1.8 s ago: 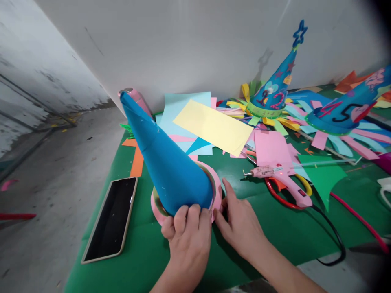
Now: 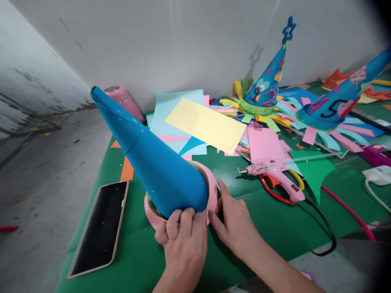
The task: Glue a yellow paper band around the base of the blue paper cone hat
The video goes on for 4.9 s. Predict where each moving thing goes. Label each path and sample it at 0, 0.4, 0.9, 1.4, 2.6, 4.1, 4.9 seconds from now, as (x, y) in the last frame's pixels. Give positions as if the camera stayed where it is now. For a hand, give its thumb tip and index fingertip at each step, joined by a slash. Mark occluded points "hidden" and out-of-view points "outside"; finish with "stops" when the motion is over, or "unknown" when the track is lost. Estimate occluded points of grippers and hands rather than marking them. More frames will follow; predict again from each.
blue paper cone hat with pink brim: (159, 167) (159, 167) (159, 166) (160, 167) (175, 169) (162, 176) (151, 172)
yellow paper band: (152, 208) (153, 208) (154, 208) (154, 208) (186, 217) (148, 221) (151, 213)
left hand: (201, 219)/(201, 216) (200, 218)/(202, 212) (200, 219)/(202, 212) (198, 221)/(201, 213) (161, 224)/(167, 220) (211, 215)/(208, 207) (204, 207)/(205, 206)
right hand: (213, 211)/(218, 182) (218, 223)/(208, 220) (218, 225)/(204, 216) (220, 225)/(204, 215) (216, 205)/(207, 200) (221, 215)/(210, 211) (221, 216)/(205, 206)

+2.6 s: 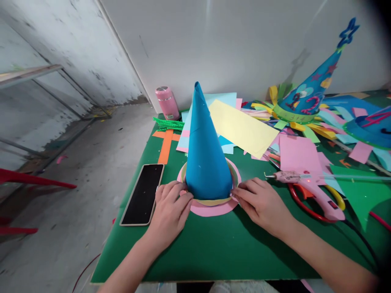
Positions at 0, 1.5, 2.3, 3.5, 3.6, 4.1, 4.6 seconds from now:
blue paper cone hat with pink brim: (206, 159) (195, 163) (187, 157) (188, 155) (189, 156) (189, 156) (192, 158)
yellow paper band: (211, 202) (181, 196) (185, 190) (186, 188) (185, 188) (185, 188) (182, 188)
left hand: (191, 201)/(195, 200) (236, 205)/(234, 197) (229, 196)/(230, 197) (231, 195)/(232, 195) (231, 195)/(233, 195) (231, 196)/(233, 196) (222, 205)/(225, 198)
right hand: (240, 198)/(231, 193) (244, 209)/(233, 203) (243, 210)/(229, 197) (243, 210)/(230, 196) (243, 210)/(229, 196) (243, 210)/(229, 196) (244, 211)/(230, 200)

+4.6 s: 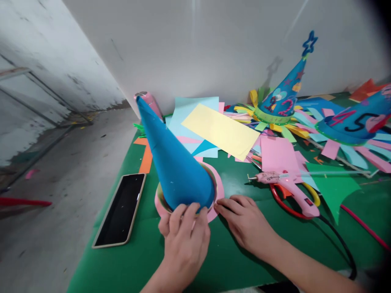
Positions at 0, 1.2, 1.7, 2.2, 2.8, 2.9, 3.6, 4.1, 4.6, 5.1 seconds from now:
blue paper cone hat with pink brim: (173, 167) (191, 170) (192, 168) (199, 153) (200, 150) (200, 149) (195, 149) (198, 151) (199, 155) (198, 156)
yellow paper band: (162, 200) (199, 224) (199, 223) (206, 211) (208, 210) (208, 210) (207, 212) stops
pink hot glue gun: (287, 181) (287, 182) (280, 195) (272, 209) (263, 217) (263, 219) (262, 222) (237, 230) (232, 233) (226, 233)
left hand: (203, 215)/(206, 208) (184, 224)/(189, 223) (174, 219)/(178, 218) (191, 211)/(193, 210) (195, 211)/(196, 213) (196, 212)/(194, 214) (193, 213)/(196, 218) (194, 214)/(196, 222) stops
right hand: (228, 219)/(214, 208) (291, 200)/(292, 185) unknown

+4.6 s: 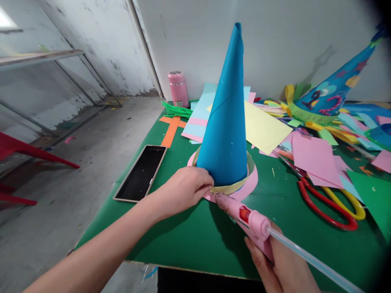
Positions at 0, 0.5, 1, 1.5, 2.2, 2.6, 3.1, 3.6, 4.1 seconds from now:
pink hot glue gun: (247, 219) (239, 218) (236, 218) (235, 216) (236, 215) (236, 215) (241, 218) (241, 218) (248, 219)
right hand: (252, 241)/(245, 220) (247, 241)/(240, 214) (244, 240)/(237, 213) (244, 239)/(236, 210) (244, 242)/(237, 211) (244, 241)/(238, 211) (248, 244)/(242, 214) (249, 242)/(243, 213) (254, 243)/(247, 216)

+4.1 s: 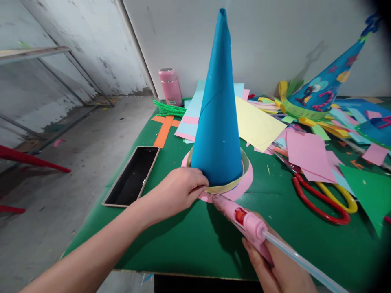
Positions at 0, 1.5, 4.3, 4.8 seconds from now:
yellow paper band: (219, 189) (219, 189) (215, 193) (200, 193)
pink hot glue gun: (243, 220) (264, 223) hidden (340, 172)
left hand: (205, 188)/(205, 196) (205, 187)/(206, 195) (197, 191)/(204, 188) (196, 200)/(182, 176)
right hand: (250, 245)/(242, 217) (270, 248)/(262, 226) unknown

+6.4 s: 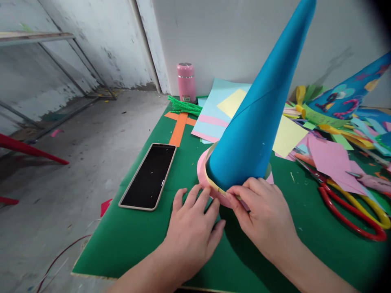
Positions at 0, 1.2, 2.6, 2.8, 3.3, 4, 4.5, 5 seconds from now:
left hand: (223, 220)/(221, 204) (222, 218)/(221, 205) (223, 218)/(221, 204) (222, 218)/(221, 204) (219, 212)/(220, 202) (219, 190)/(216, 201) (221, 189)/(218, 198) (223, 217)/(223, 204)
right hand: (231, 194)/(229, 198) (227, 194)/(226, 197) (230, 195)/(228, 201) (230, 195)/(229, 204) (230, 196)/(230, 206) (233, 196)/(226, 191) (230, 194)/(227, 178) (232, 192)/(228, 183)

